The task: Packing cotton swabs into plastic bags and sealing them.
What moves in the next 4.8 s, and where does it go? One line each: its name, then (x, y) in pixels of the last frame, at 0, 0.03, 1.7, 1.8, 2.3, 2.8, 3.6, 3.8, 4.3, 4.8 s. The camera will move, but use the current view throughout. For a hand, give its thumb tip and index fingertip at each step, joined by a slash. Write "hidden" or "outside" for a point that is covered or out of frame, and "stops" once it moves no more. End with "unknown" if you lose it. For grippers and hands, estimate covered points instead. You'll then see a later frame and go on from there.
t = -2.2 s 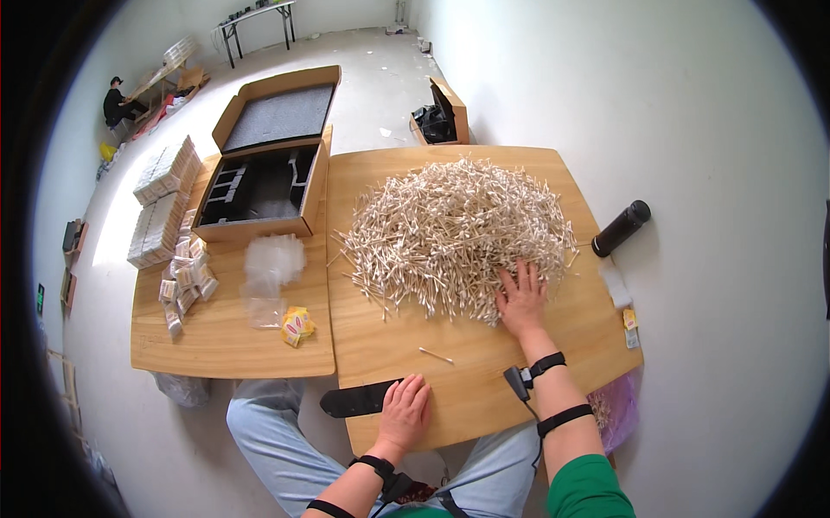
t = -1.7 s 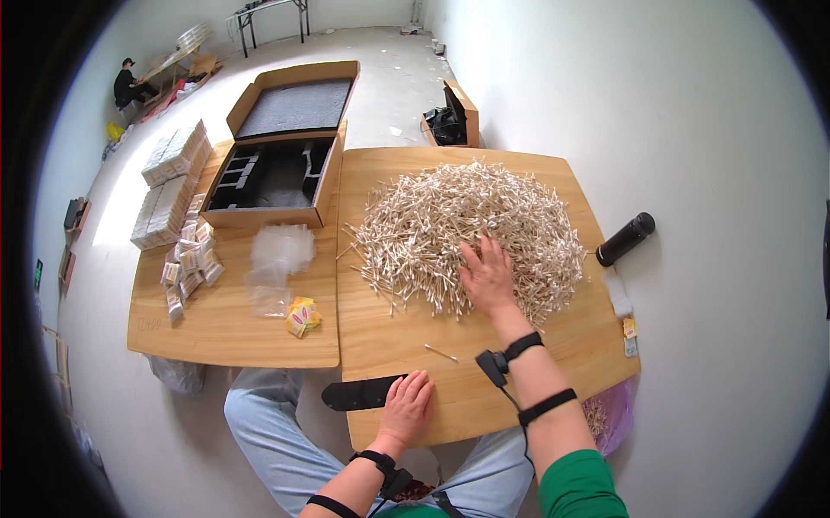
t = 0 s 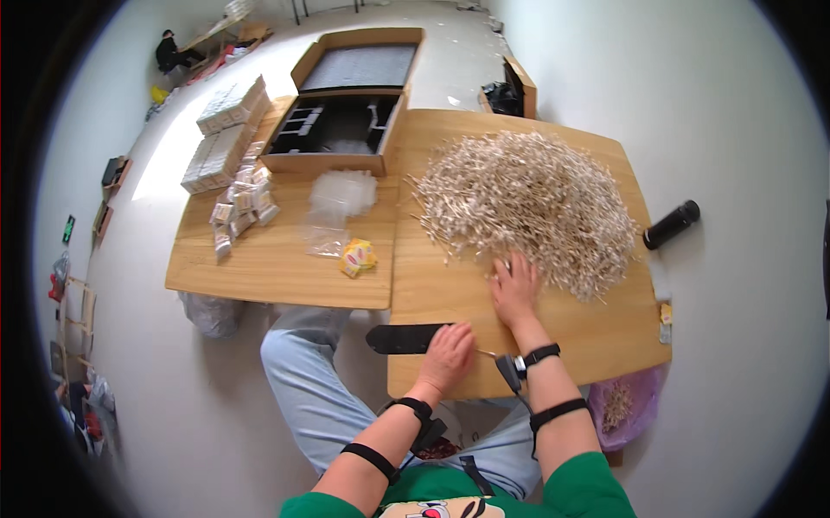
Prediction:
small clear plastic bag: (326, 242) (326, 242) (425, 392) (428, 399) (449, 434) (436, 454) (408, 415) (383, 384) (357, 328) (361, 332)
single cotton swab: (486, 352) (486, 352) (486, 352) (486, 352) (486, 352) (486, 352) (486, 352) (486, 352) (505, 307) (504, 306)
left hand: (468, 349)/(471, 333) (466, 349)/(470, 334) (427, 365)/(421, 360) (431, 380)/(427, 377) (442, 403)/(447, 402) (441, 418)/(437, 429) (428, 433)/(424, 405) (402, 397)/(391, 373) (375, 342)/(378, 323) (399, 338)/(415, 310)
right hand: (493, 281)/(499, 258) (491, 285)/(498, 262) (441, 377)/(436, 378) (441, 390)/(435, 392) (454, 398)/(454, 407) (467, 426)/(460, 429) (438, 427)/(411, 421) (469, 375)/(467, 363) (516, 319)/(521, 322) (515, 318)/(520, 321)

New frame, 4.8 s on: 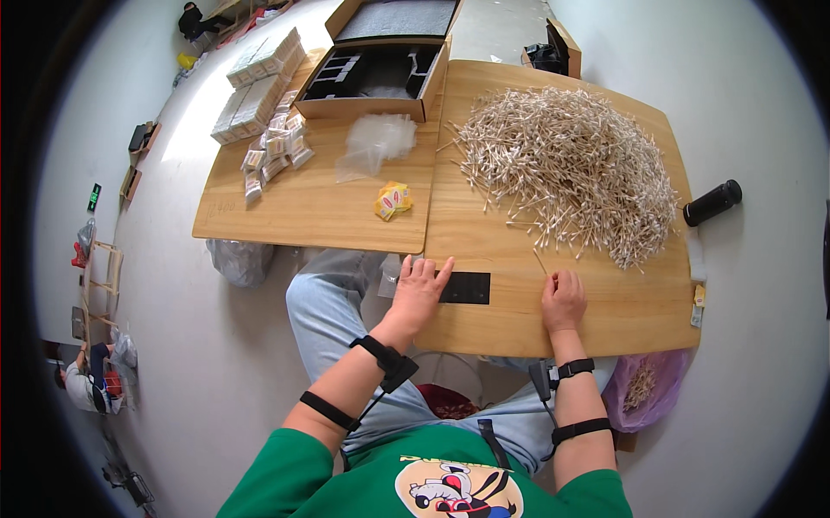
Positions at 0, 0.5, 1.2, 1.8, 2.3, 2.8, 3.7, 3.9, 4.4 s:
small clear plastic bag: (392, 277) (405, 285) (407, 287) (419, 285) stops
left hand: (431, 287)/(450, 258) (446, 297)/(465, 267) (467, 304)/(460, 273) (511, 298)/(517, 272) (501, 303)/(507, 295) (495, 297)/(500, 290) (504, 307)/(513, 293) (503, 312)/(516, 300) (511, 311)/(520, 296)
right hand: (551, 277)/(556, 280) (548, 279)/(553, 281) (495, 229)/(501, 209) (549, 294)/(561, 274) (557, 280)/(564, 271) (531, 272)/(531, 260) (575, 274)/(580, 272) (569, 272)/(575, 270) (581, 273)/(587, 270)

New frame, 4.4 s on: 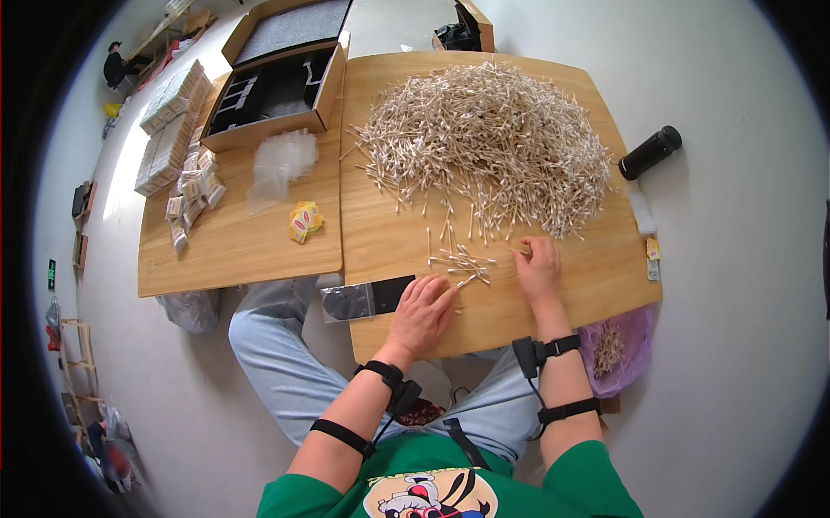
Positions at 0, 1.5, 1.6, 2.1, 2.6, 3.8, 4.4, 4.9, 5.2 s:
small bunch of cotton swabs: (463, 264) (459, 268) (456, 269) (463, 267) (463, 267) (459, 278) (447, 305) stops
single cotton swab: hidden hidden hidden (525, 255) (606, 276) hidden hidden hidden hidden
left hand: (448, 307)/(454, 290) (443, 302)/(440, 296) (443, 302)/(440, 295) (442, 301)/(440, 292) (431, 298)/(433, 287) (425, 306)/(422, 305) (433, 301)/(430, 282) (424, 264)/(416, 260) (410, 273)/(405, 272)
right hand: (517, 252)/(523, 247) (479, 255)/(486, 255) (474, 257)/(481, 256) (529, 246)/(529, 245) (597, 284)/(599, 286) (488, 301)/(494, 297) (488, 278)/(489, 274) (467, 287)/(469, 282) (464, 264)/(467, 262)

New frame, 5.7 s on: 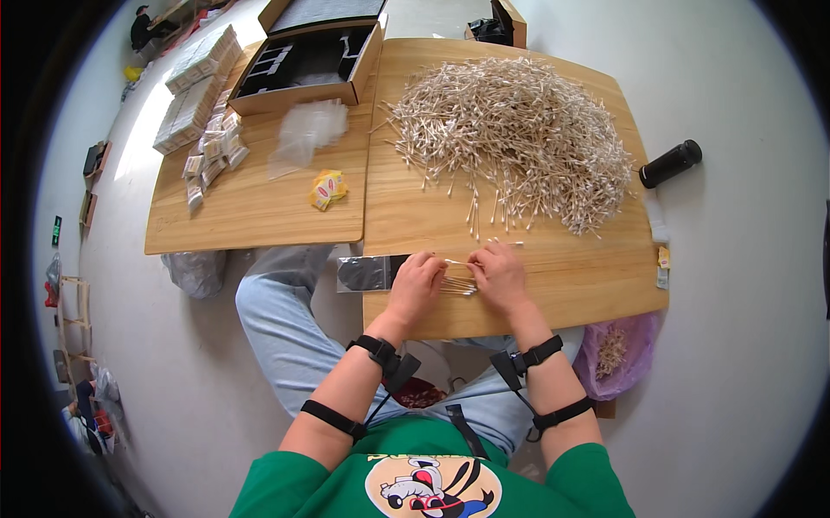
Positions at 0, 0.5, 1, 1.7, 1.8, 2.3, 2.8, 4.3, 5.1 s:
left hand: (444, 273)/(442, 268) (437, 276)/(441, 258) (436, 279)/(442, 262) (452, 282)/(451, 260) (451, 285)/(450, 264) (452, 286)/(450, 265) (457, 288)/(455, 264) (454, 281)/(444, 248) (458, 290)/(449, 256)
right hand: (472, 265)/(476, 264) (468, 269)/(471, 266) (458, 279)/(465, 278) (511, 254)/(514, 249) (497, 261)/(500, 256) (483, 260)/(485, 257) (477, 228)/(486, 226) (481, 271)/(489, 252) (457, 294)/(465, 256)

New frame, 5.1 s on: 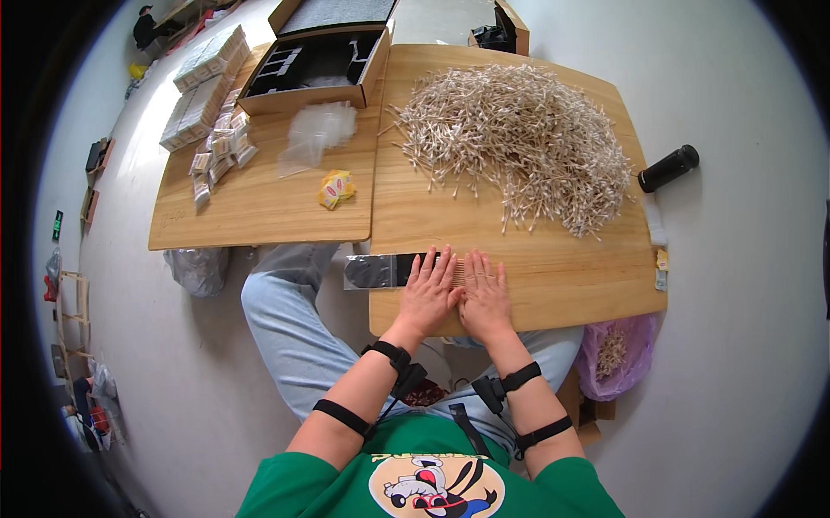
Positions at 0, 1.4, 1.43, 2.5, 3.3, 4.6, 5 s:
right hand: (461, 293)/(469, 256) (481, 291)/(474, 289) (481, 291)/(474, 288) (481, 288)/(471, 277) (478, 284)/(470, 270) (471, 275)/(467, 263) (491, 253)/(490, 249)

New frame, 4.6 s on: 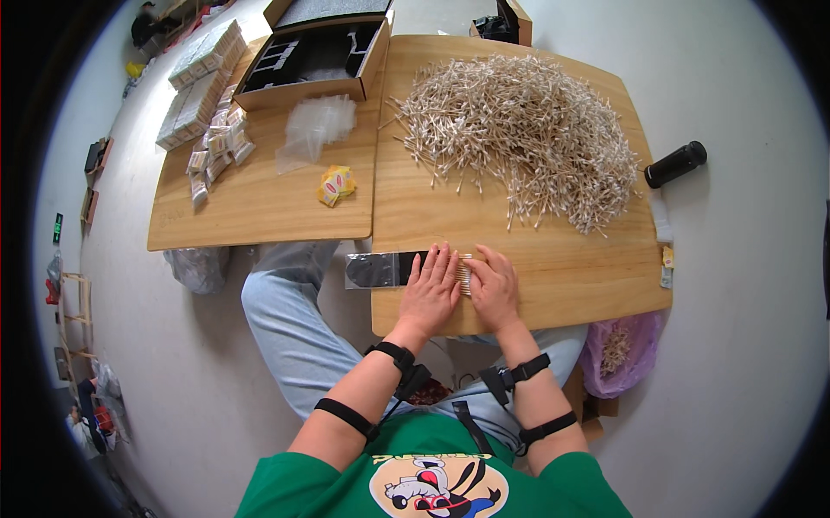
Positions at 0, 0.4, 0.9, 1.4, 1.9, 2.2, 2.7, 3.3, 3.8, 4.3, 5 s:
single cotton swab: hidden hidden (464, 264) (497, 271) hidden hidden hidden hidden hidden hidden hidden
pair of cotton swabs: hidden (493, 212) (493, 212) (493, 212) (493, 212) (493, 212) (454, 230) hidden hidden hidden hidden
right hand: (475, 273)/(471, 261) (495, 251)/(494, 246) (472, 266)/(473, 265) (519, 276)/(518, 274) (626, 349)/(628, 348) (559, 266)/(560, 258) (474, 232)/(472, 231) (463, 297)/(479, 259) (459, 288)/(468, 251) (486, 284)/(481, 271) (484, 285)/(476, 281)

